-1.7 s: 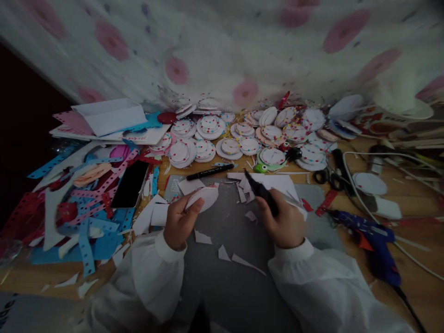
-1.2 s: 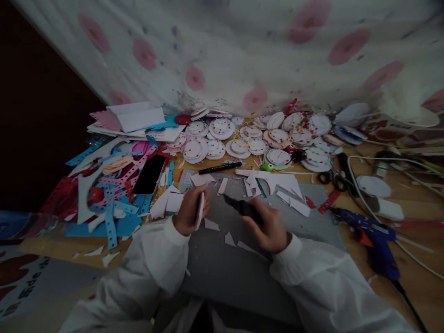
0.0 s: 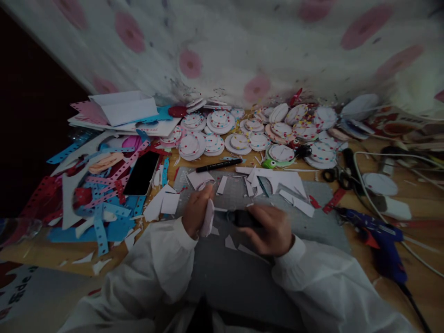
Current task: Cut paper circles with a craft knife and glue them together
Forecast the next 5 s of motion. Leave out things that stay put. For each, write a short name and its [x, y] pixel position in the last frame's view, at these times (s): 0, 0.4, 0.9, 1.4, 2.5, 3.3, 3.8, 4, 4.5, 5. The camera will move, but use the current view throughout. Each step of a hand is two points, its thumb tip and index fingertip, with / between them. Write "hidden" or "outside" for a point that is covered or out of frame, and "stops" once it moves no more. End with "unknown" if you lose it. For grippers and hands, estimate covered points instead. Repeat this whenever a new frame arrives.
white paper circle: [208, 217] [209, 215] [209, 215] [181, 219] [212, 241] [211, 243] [211, 243] [211, 243] [216, 223] [210, 208]
black craft knife: [241, 218] [234, 229] [236, 224] [255, 192] [263, 203] [263, 203] [253, 203] [259, 200] [262, 182] [252, 202]
four-sided white paper scrap: [210, 227] [210, 227] [210, 227] [210, 227] hidden [214, 222] [215, 218] [210, 211] hidden hidden
small triangular white paper scrap: [230, 242] [230, 242] [230, 242] [230, 242] [230, 242] [254, 227] stops
long thin white paper sliver: [248, 251] [248, 251] [248, 251] [248, 251] hidden [253, 219] [257, 221] stops
left hand: [213, 183]/[208, 204] [213, 184]/[209, 204] [215, 184]/[209, 205] [186, 192]/[184, 205] [209, 227]/[219, 216] [207, 218]/[212, 217] [211, 224]/[217, 218] [205, 215]/[210, 206] [224, 233]/[222, 205] [219, 216]/[219, 200]
right hand: [241, 226]/[244, 215] [233, 240]/[236, 225] [233, 233]/[239, 219] [253, 200]/[258, 192] [248, 231]/[240, 226] [264, 230]/[257, 222] [265, 212]/[262, 198] [266, 204]/[264, 198] [259, 197]/[259, 196] [260, 209]/[249, 191]

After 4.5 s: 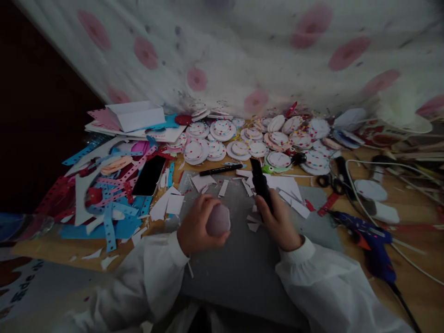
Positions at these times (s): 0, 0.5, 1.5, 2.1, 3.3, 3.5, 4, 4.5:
white paper circle: [219, 221] [214, 207] [215, 211] [214, 211] [216, 214] [216, 215] [219, 217] [217, 228]
black craft knife: [261, 184] [252, 203] [240, 220] [241, 220] [241, 223] [242, 222] [284, 187] [281, 189]
left hand: [225, 232]/[224, 205] [221, 215]/[222, 200] [232, 227]/[225, 205] [230, 223]/[225, 206] [233, 231]/[223, 212] [232, 231]/[223, 214] [235, 235]/[228, 215] [212, 230]/[211, 198]
right hand: [258, 198]/[258, 198] [259, 209]/[249, 193] [243, 226]/[244, 212] [242, 225]/[244, 212] [243, 228]/[245, 215] [243, 228]/[245, 215] [270, 196]/[270, 189] [268, 203]/[272, 188]

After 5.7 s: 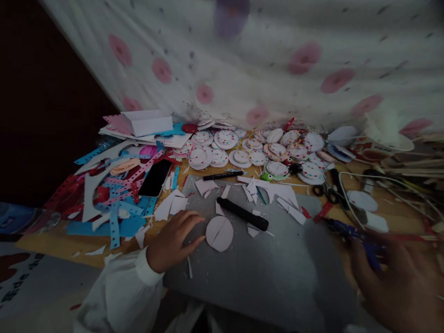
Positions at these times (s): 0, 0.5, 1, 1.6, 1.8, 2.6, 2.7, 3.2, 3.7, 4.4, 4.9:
white paper circle: [219, 233] [222, 233] [209, 215] [192, 218] [200, 210] [217, 193] [216, 195] [212, 196] [220, 202] stops
black craft knife: [243, 214] [243, 214] [243, 214] [237, 185] [240, 180] stops
blue hot glue gun: [361, 240] [358, 241] [371, 221] [265, 194] [272, 202] [280, 194] [276, 194] [278, 199] [278, 190] [255, 209] [253, 209]
four-sided white paper scrap: hidden hidden hidden [219, 206] [217, 196] hidden hidden hidden hidden hidden hidden
left hand: [202, 236]/[207, 222] [224, 253]/[227, 218] [213, 206]/[220, 205] [193, 201]/[204, 210] [201, 194]/[211, 201] [220, 189]/[227, 189] [219, 196]/[226, 187] [213, 193]/[223, 190] [222, 201]/[218, 199] [210, 183]/[222, 191] [215, 188]/[229, 196]

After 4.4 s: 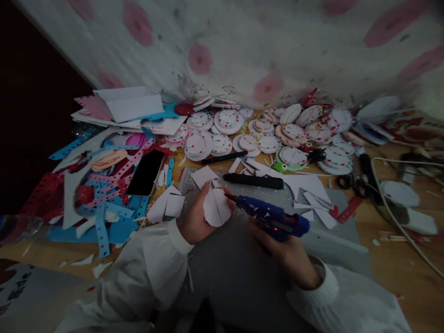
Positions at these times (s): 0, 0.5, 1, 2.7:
left hand: [210, 180]/[226, 190] [216, 188]/[235, 197] unknown
right hand: [249, 223]/[256, 231] [248, 223]/[258, 243] [249, 221]/[256, 239] unknown

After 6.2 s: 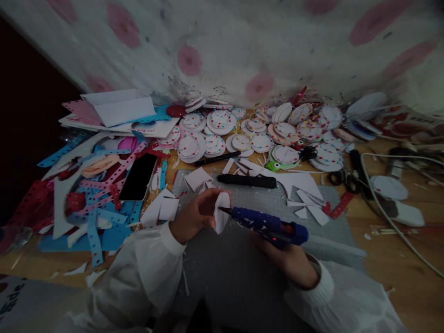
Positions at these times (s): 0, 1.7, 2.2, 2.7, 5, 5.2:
white paper circle: [221, 213] [213, 204] [205, 201] [203, 200] [208, 205] [209, 206]
blue hot glue gun: [269, 227] [261, 232] [258, 230] [258, 229] [267, 220] [268, 220]
left hand: [211, 225]/[228, 195] [200, 209]/[220, 186] [182, 202]/[213, 182] [181, 199]/[209, 182] [187, 200]/[217, 188] [189, 202]/[217, 189]
right hand: [249, 234]/[255, 242] [251, 241]/[252, 242] [249, 241]/[250, 244] [254, 240]/[259, 247] [259, 229]/[258, 234] [257, 228]/[259, 234]

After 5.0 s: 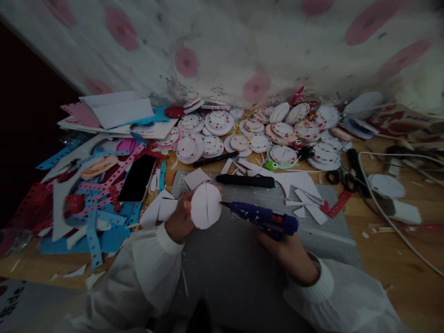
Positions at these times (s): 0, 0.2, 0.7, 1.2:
white paper circle: [206, 205] [207, 206] [211, 210] [219, 219]
blue hot glue gun: [265, 219] [266, 219] [281, 221] [274, 227]
left hand: [185, 201]/[215, 189] [187, 203]/[215, 189] [194, 209]/[220, 193] [206, 235]/[226, 199]
right hand: [257, 228]/[256, 233] [256, 227]/[257, 233] [253, 227]/[253, 229] [251, 231]/[246, 227]

